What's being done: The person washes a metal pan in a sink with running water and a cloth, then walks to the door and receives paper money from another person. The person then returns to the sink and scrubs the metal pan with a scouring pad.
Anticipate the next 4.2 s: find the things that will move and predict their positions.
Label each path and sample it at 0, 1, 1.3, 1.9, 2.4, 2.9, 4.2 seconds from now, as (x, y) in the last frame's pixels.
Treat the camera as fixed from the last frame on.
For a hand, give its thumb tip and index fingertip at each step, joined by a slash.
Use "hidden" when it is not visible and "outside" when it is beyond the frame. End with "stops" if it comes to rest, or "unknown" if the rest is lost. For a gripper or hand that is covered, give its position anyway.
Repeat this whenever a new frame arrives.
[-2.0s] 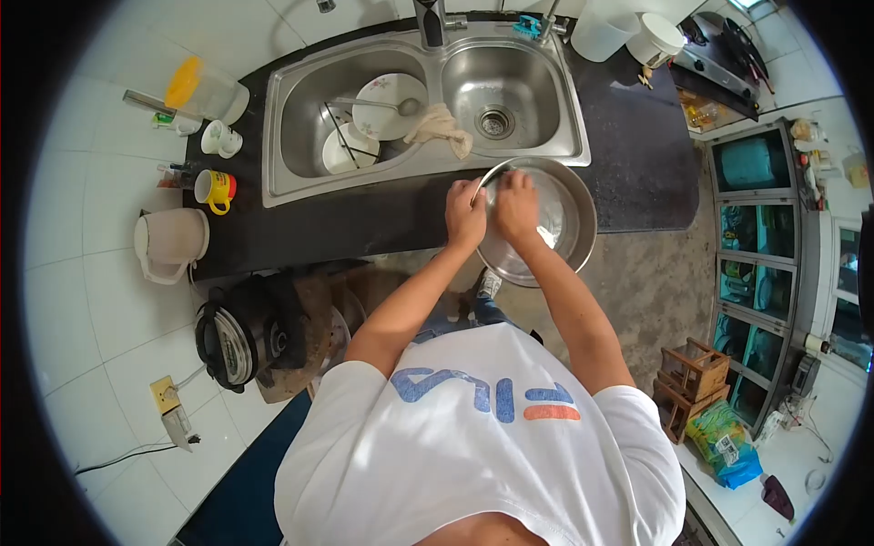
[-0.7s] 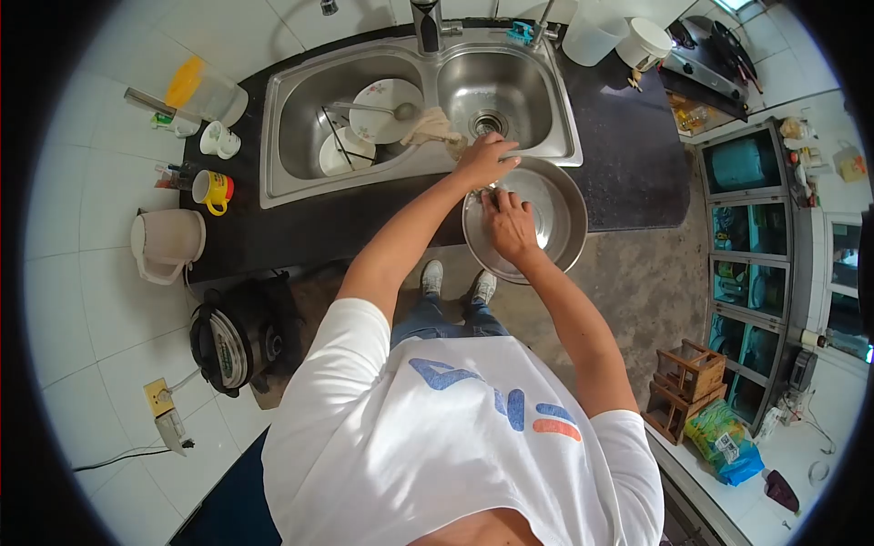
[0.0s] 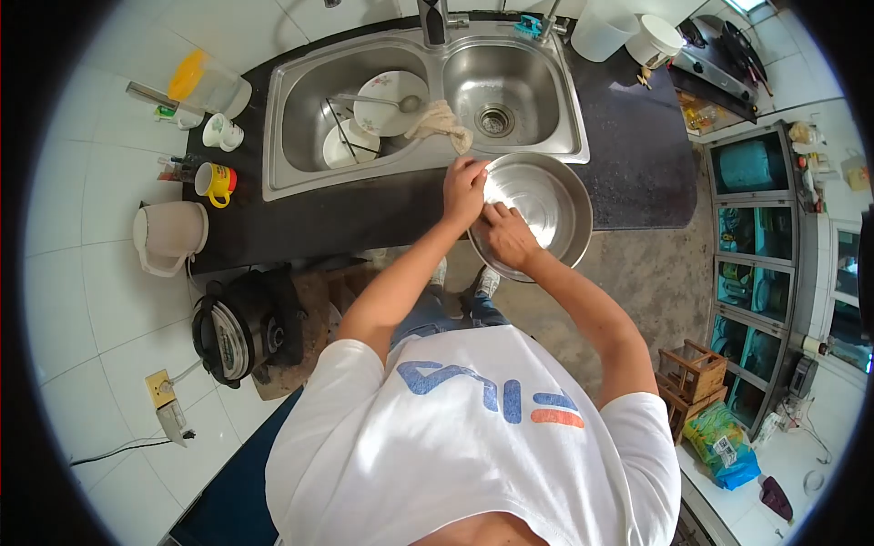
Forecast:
dark scouring pad: (493, 209) (531, 168) (488, 208) (546, 180) (521, 185) (521, 188) (541, 208)
left hand: (483, 172)/(486, 163) (476, 192)/(474, 181) (475, 180)/(476, 171) (483, 170)/(484, 165) (490, 171)/(490, 165) (491, 170)/(492, 163) (482, 217)/(463, 220)
right hand: (488, 234)/(479, 218) (520, 190)/(527, 182) (482, 234)/(476, 218) (542, 200)/(544, 177) (519, 204)/(514, 186) (523, 203)/(523, 196) (540, 223)/(546, 205)

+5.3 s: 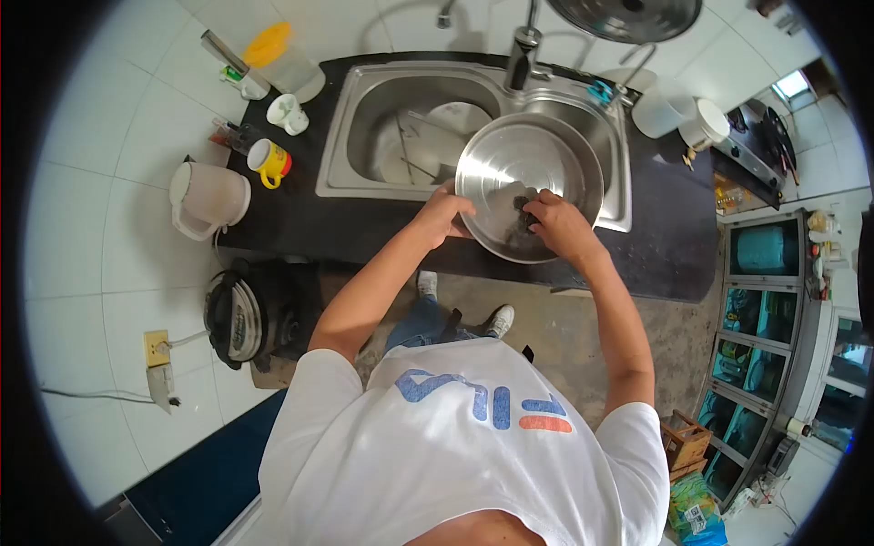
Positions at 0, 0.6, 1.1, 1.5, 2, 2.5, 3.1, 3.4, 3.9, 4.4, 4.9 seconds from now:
round metal pan: (529, 187) (395, 99) (413, 108) (403, 105) (396, 104) (407, 99) (400, 95) (407, 95) (406, 95) (408, 102) (400, 98)
dark scouring pad: (526, 209) (376, 140) (410, 148) (419, 132) (389, 137) (418, 130) (417, 131) (417, 131) (418, 129) (419, 128) (387, 131)
left hand: (474, 211)/(476, 187) (368, 135)/(356, 129) (374, 128)/(362, 125) (361, 113)/(353, 117) (378, 139)/(362, 140) (360, 105)/(353, 103) (356, 99)/(348, 97) (369, 104)/(359, 103) (366, 107)/(358, 106) (368, 90)/(361, 93) (366, 117)/(352, 113)
right hand: (535, 229)/(528, 210) (383, 168)/(368, 143) (419, 165)/(408, 150) (428, 151)/(419, 144) (389, 153)/(379, 142) (431, 149)/(413, 133) (428, 159)/(406, 132) (391, 161)/(374, 129) (389, 163)/(372, 134) (425, 149)/(421, 144) (381, 148)/(371, 135)

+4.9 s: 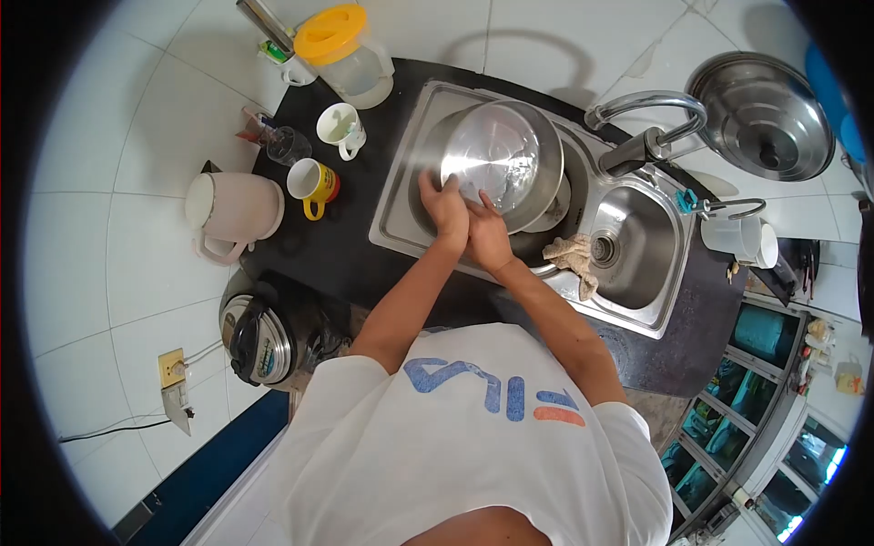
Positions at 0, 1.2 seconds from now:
left hand: (451, 177)/(432, 162) (462, 148)/(444, 129)
right hand: (464, 226)/(455, 206) (484, 242)/(468, 200)

